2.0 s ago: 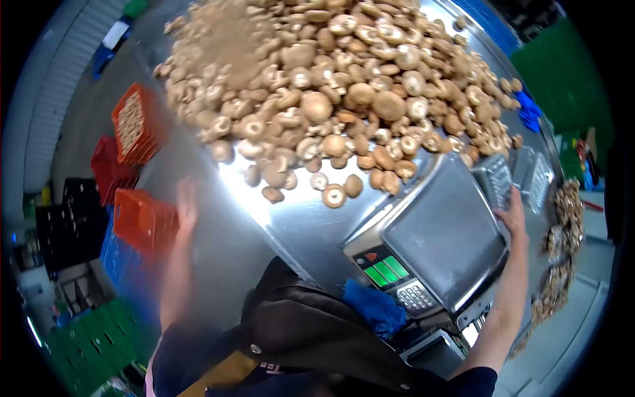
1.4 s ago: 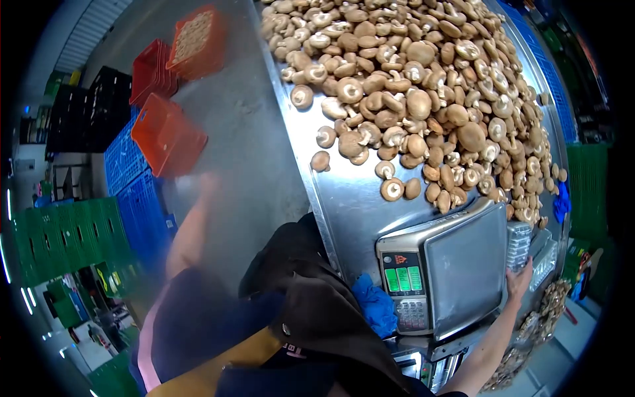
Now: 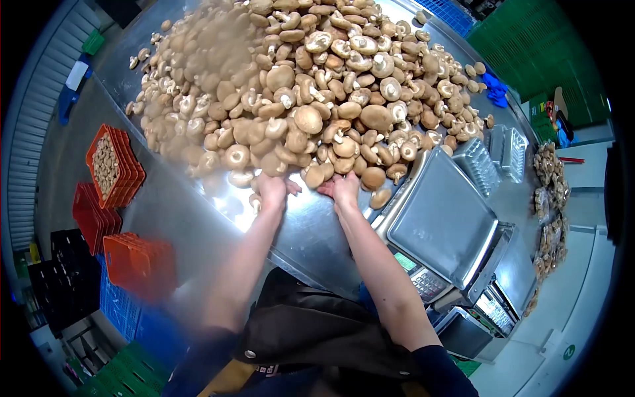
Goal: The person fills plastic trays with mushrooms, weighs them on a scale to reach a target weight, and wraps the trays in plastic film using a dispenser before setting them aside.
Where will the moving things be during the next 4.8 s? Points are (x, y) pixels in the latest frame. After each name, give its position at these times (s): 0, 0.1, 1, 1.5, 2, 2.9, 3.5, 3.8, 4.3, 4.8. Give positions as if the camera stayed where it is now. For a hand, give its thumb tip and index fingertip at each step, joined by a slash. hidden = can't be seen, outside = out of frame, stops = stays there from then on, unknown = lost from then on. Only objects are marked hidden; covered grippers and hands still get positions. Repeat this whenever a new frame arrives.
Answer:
clear plastic mushroom tray: (309, 173) (311, 178) (440, 232) (452, 241) (452, 241) (452, 241) (452, 241) (452, 244) (449, 243) (441, 241)
large brown mushroom: hidden hidden (422, 216) (435, 218) (421, 218) (374, 195) hidden hidden hidden hidden
round brown mushroom: hidden hidden (446, 250) (467, 266) stops
tan mushroom: hidden hidden (467, 241) (478, 256) (459, 246) (478, 239) hidden hidden hidden hidden
left hand: (283, 171)/(284, 166) (285, 176)/(288, 172) (418, 226)/(422, 216) (422, 233)/(437, 204) (406, 230)/(421, 197) (375, 212)/(375, 183) (448, 264)/(465, 217) (447, 262)/(464, 228) (446, 265)/(465, 232) (419, 213)/(422, 191)
right hand: (335, 174)/(335, 165) (337, 178)/(338, 170) (449, 251)/(461, 240) (464, 266)/(469, 262) (473, 268)/(477, 254) (470, 258)/(489, 242) (462, 230)/(470, 216) (458, 241)/(471, 231) (457, 250)/(471, 230) (473, 268)/(478, 257)

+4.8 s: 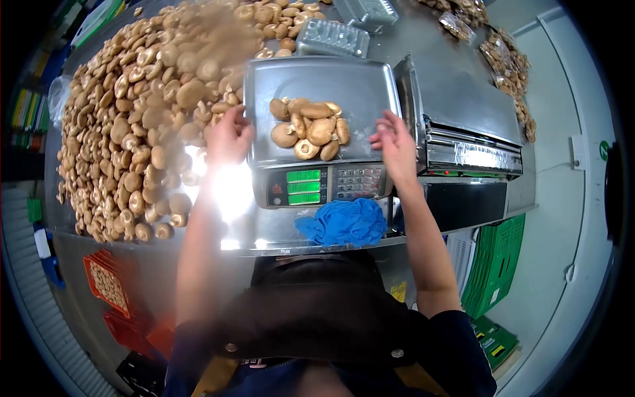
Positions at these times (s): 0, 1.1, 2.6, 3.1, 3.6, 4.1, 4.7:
clear plastic mushroom tray: (309, 130) (479, 105) stops
sheet of clear plastic film: hidden (476, 158) (476, 158) (476, 158) (476, 158) (479, 155) (473, 102)
round brown mushroom: (285, 135) (481, 113) (492, 116) (492, 122) stops
left hand: (250, 128)/(243, 109) (456, 103)/(453, 82) (492, 116)/(484, 127) (471, 120)/(453, 99) (463, 124)/(455, 105) (464, 155)/(469, 151) (476, 92)/(459, 79)
right hand: (379, 127)/(381, 112) (498, 117)/(495, 98) (501, 140)/(511, 120) (494, 129)/(502, 107) (514, 134)/(512, 122) (517, 167)/(514, 162) (508, 108)/(505, 107)

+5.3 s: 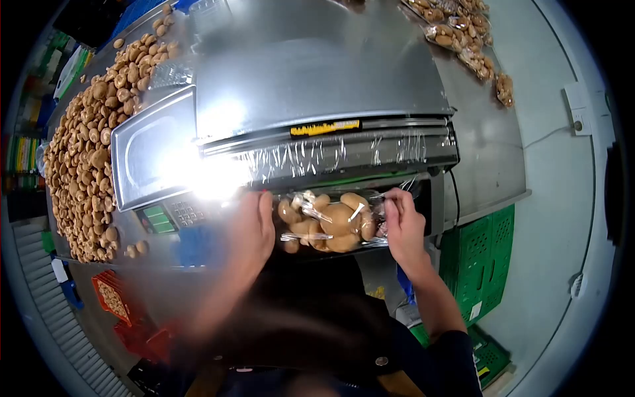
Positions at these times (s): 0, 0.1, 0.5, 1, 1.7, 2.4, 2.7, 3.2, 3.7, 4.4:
clear plastic mushroom tray: (325, 222) (310, 227) (290, 227) (291, 282) (280, 361) outside hidden hidden hidden hidden
clear plastic mushroom tray: (169, 76) (169, 76) (169, 76) (169, 76) (169, 76) (169, 76) (169, 76) (169, 76) (161, 83) (109, 248)
sheet of clear plastic film: (325, 220) (316, 229) (297, 237) (290, 285) (274, 371) outside hidden hidden hidden hidden
left hand: (259, 197)/(259, 201) (249, 196)/(247, 203) (221, 207)/(218, 210) (239, 272)/(238, 280) (294, 361)/(322, 333) (163, 262)/(156, 253) (138, 260)/(120, 250) (112, 219)/(97, 213) (109, 218)/(94, 210) (98, 250)/(101, 250)
right hand: (388, 202)/(389, 198) (388, 203)/(387, 206) (353, 219)/(355, 224) (336, 267)/(342, 273) (299, 295)/(287, 277) (481, 36)/(467, 19) (181, 148)/(182, 136) (125, 120)/(121, 109) (164, 96)/(158, 64) (98, 226)/(110, 238)

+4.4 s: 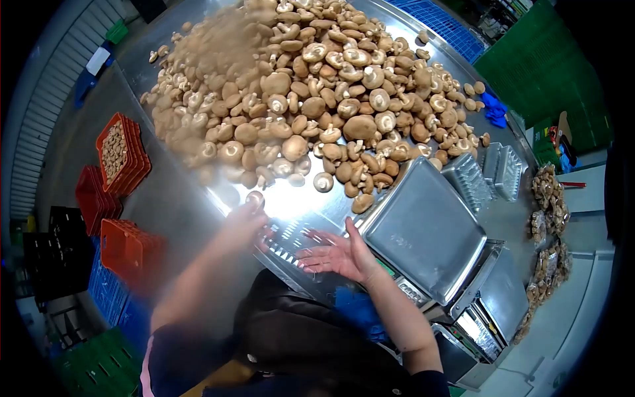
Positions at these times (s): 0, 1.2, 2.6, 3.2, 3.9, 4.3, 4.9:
clear plastic mushroom tray: (296, 243) (301, 180) (432, 246) (432, 246) (429, 245) (484, 289) (513, 321)
round brown mushroom: hidden hidden (451, 220) (435, 242) hidden hidden hidden
left hand: (265, 219)/(265, 218) (265, 193)/(265, 178) (399, 213)/(421, 196) (338, 206)/(337, 186) (397, 234)/(425, 209) (456, 299)/(486, 267) (496, 314)/(515, 303)
right hand: (335, 227)/(308, 235) (341, 197)/(345, 183) (449, 224)/(459, 208) (432, 251)/(449, 232) (444, 270)/(450, 252) (487, 306)/(497, 289) (510, 339)/(517, 329)

